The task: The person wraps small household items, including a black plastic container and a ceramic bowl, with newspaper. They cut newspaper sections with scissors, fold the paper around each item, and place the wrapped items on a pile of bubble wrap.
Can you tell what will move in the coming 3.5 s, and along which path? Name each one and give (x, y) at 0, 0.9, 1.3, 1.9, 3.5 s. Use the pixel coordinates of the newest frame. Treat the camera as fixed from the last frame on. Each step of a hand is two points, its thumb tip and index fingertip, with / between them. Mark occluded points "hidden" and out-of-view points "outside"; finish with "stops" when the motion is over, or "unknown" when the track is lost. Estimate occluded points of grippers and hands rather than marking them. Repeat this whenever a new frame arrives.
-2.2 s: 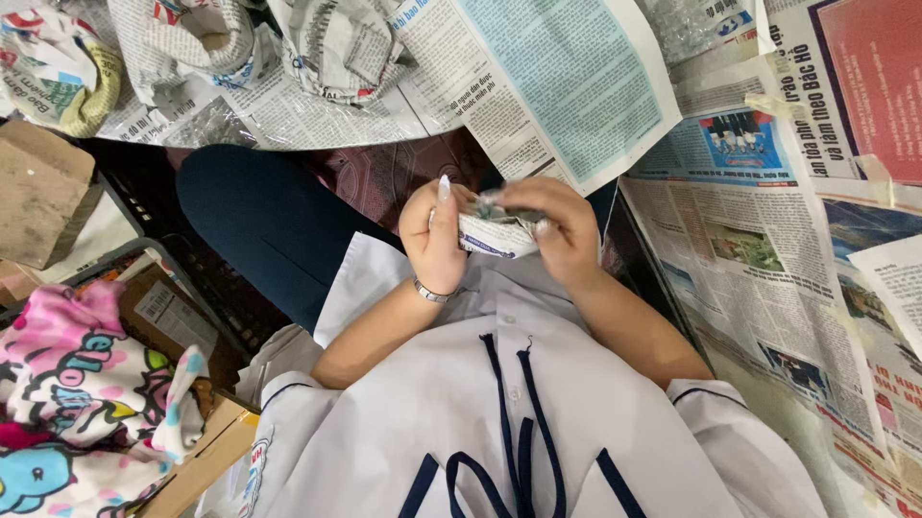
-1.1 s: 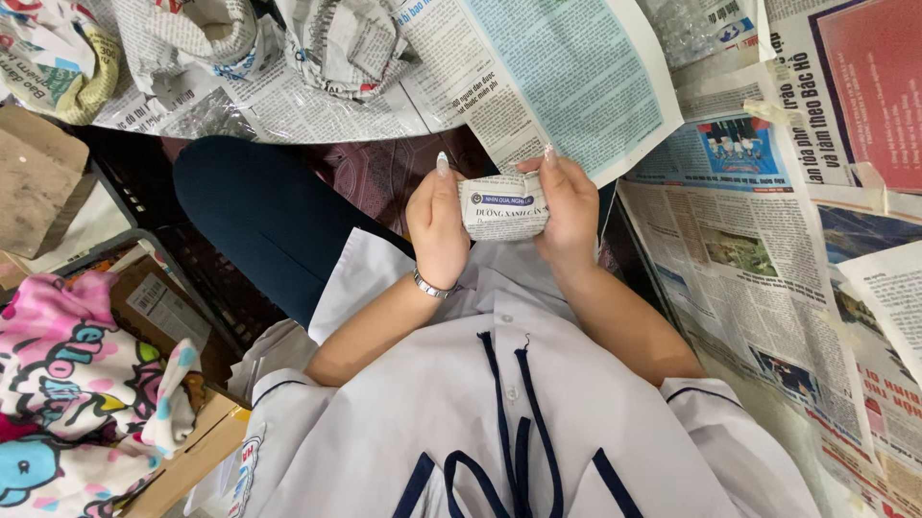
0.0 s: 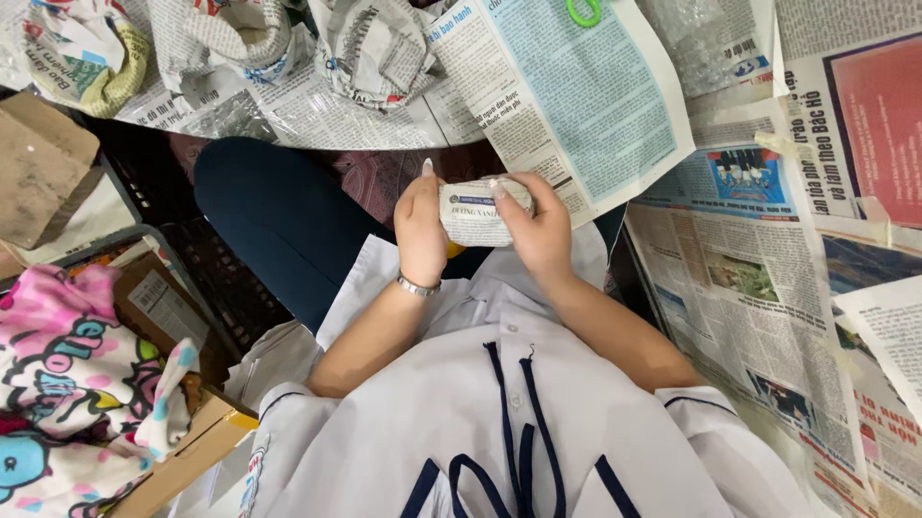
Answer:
small newspaper-wrapped bundle: (481, 213) (458, 200) (487, 39) outside outside
left hand: (426, 176)/(443, 200) (414, 156)/(428, 185) (353, 145)/(395, 127) (422, 154)/(438, 144) (473, 214)/(467, 198)
right hand: (502, 193)/(505, 175) (475, 167)/(473, 174) outside outside (494, 225)/(499, 189)

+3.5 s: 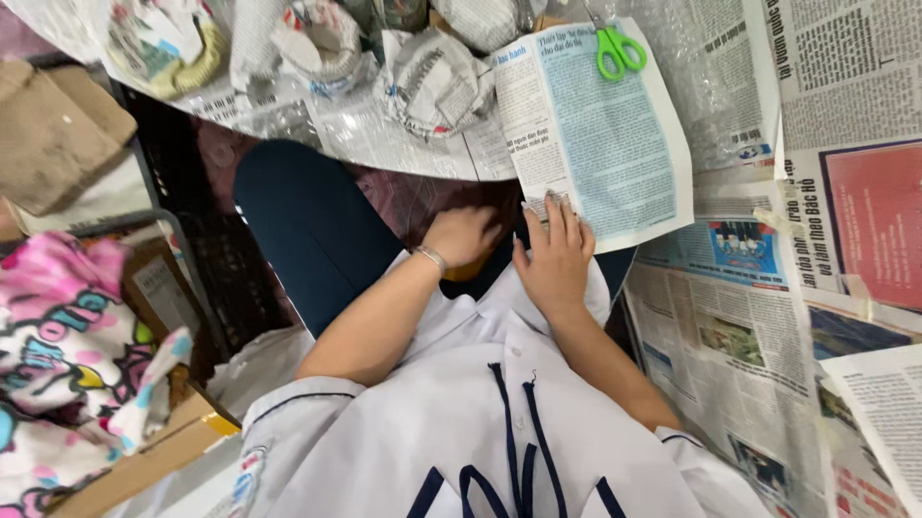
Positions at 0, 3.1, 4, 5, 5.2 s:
newspaper sheet with light blue panel: (592, 137) (570, 147) (575, 223) (582, 238) (583, 239)
clear drinking glass: hidden hidden (628, 314) (584, 311) (581, 301)
left hand: (495, 230)/(489, 214) outside (591, 315)/(600, 317) (533, 321)/(548, 321) (533, 309)/(547, 313)
right hand: (519, 242)/(530, 208) (658, 214)/(694, 198) (611, 343)/(636, 324) (606, 352)/(600, 329) (600, 342)/(599, 321)

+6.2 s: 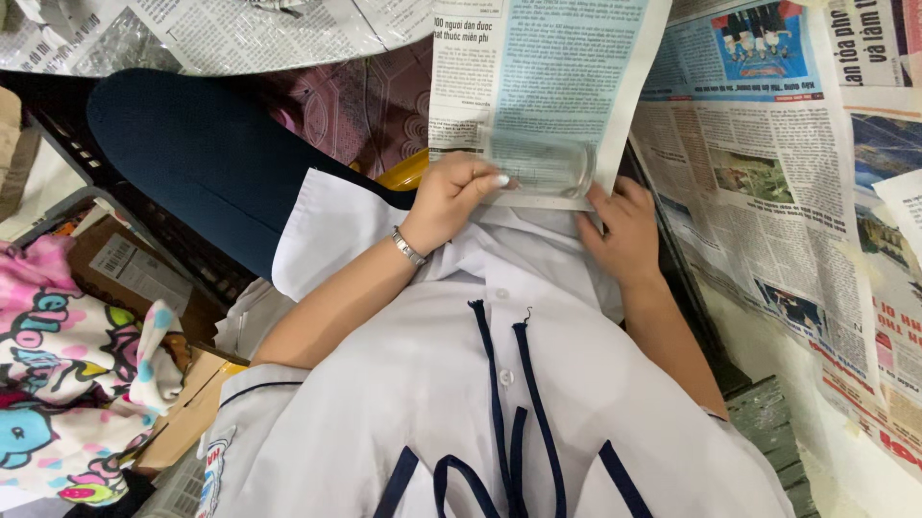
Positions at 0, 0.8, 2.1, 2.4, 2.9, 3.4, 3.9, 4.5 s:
newspaper sheet with light blue panel: (540, 86) (532, 68) (545, 75) (550, 74) (531, 100) (536, 113) stops
clear drinking glass: (536, 167) (523, 149) (523, 174) (528, 145) hidden hidden hidden hidden
left hand: (500, 179)/(507, 181) (490, 162)/(463, 137) (511, 213)/(531, 185) (515, 188)/(535, 150) (518, 199)/(540, 139) (520, 214)/(540, 143) (521, 201)/(539, 122) (512, 191)/(535, 122)
right hand: (579, 217)/(584, 183) (549, 188)/(548, 147) (551, 198)/(544, 152) (564, 169)/(561, 134) (614, 136)/(616, 137) (637, 145)/(637, 135) (543, 199)/(548, 151) (556, 188)/(563, 116)

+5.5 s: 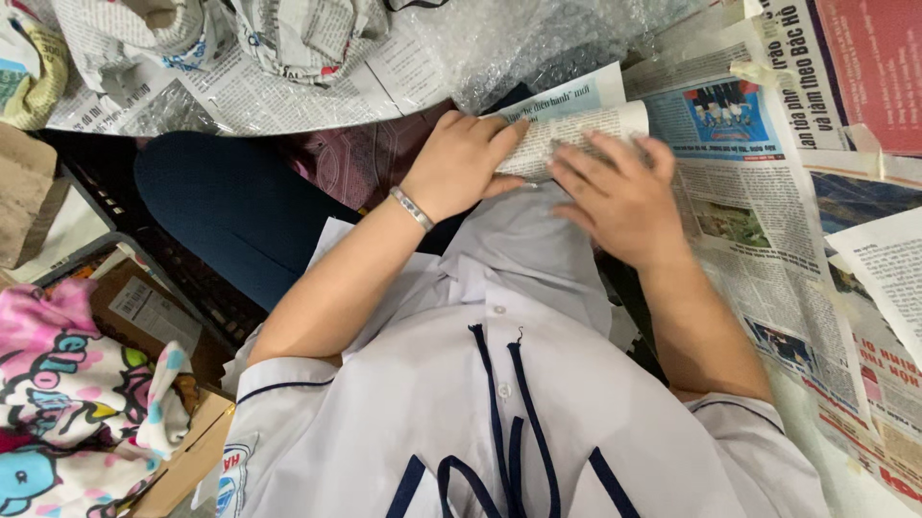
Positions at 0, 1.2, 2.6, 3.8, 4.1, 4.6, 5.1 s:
newspaper sheet with light blue panel: (565, 132) (415, 233) (488, 285) (481, 244) (456, 227) (458, 232) (458, 208)
left hand: (521, 184)/(525, 121) (485, 266)/(461, 176) (484, 341)/(511, 261) (457, 316)/(474, 244) (458, 300)/(465, 213) (475, 282)/(464, 213) (485, 241)/(441, 177)
right hand: (553, 213)/(552, 166) (491, 272)/(482, 207) (524, 329)/(517, 269) (571, 283)/(573, 248) (505, 283)/(514, 240) (483, 271)/(476, 217) (474, 223)/(485, 204)

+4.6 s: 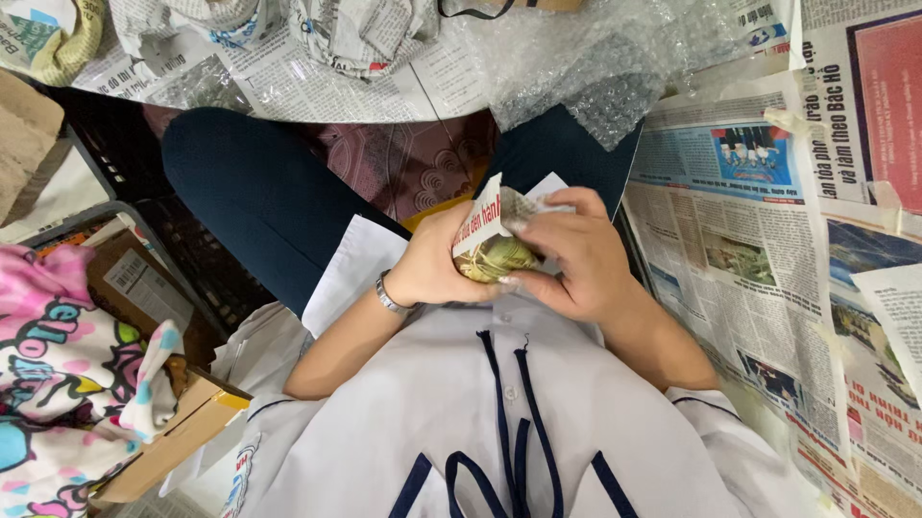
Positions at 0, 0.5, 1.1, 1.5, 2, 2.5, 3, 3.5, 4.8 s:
newspaper sheet with light blue panel: (493, 239) (497, 216) (503, 254) (499, 267) (499, 225) (494, 234) (498, 217) (505, 218) (519, 202)
left hand: (502, 290)/(499, 221) (514, 252)/(480, 184) (494, 309)/(504, 242) (497, 298)/(507, 226) (504, 258)/(489, 189) (503, 264)/(493, 197) (514, 247)/(480, 184) (511, 249)/(492, 190) (516, 196)/(542, 168)
right hand: (514, 280)/(517, 227) (516, 233)/(530, 216) (528, 284)/(554, 216) (519, 283)/(503, 253) (507, 248)/(534, 235) (506, 267)/(512, 247) (493, 261)/(517, 231) (495, 258)/(525, 249) (634, 213)/(620, 156)

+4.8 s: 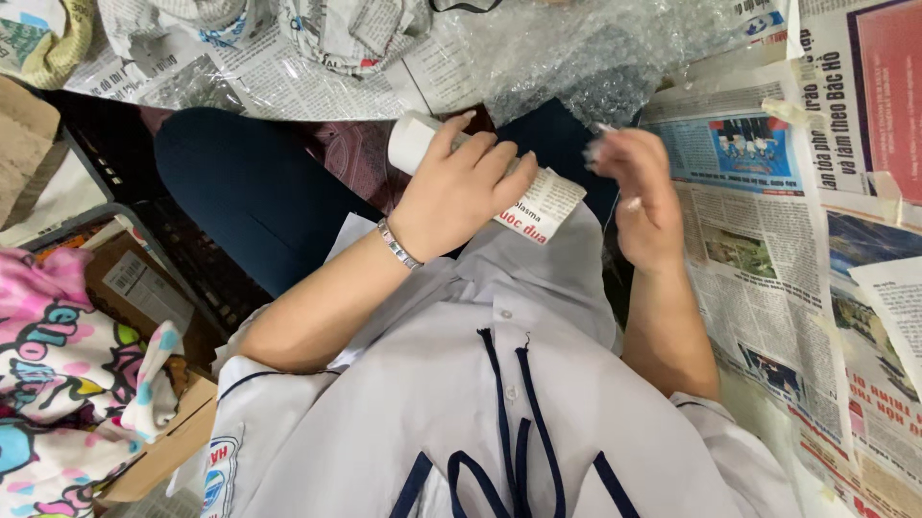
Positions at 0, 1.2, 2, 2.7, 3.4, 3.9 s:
newspaper sheet with light blue panel: (511, 190) (485, 165) (578, 196) (597, 207) (590, 200) (581, 196)
clear drinking glass: hidden hidden (576, 193) (597, 201) hidden hidden
left hand: (509, 184)/(533, 154) (516, 196)/(536, 170) (549, 232)/(559, 119) (597, 232)/(613, 159) (596, 228)/(606, 151) (591, 222)/(604, 149)
right hand: (628, 198)/(614, 139) (560, 280)/(560, 138) (540, 206)/(579, 146) (598, 211)/(621, 146) (602, 185)/(607, 155) (545, 251)/(598, 164)

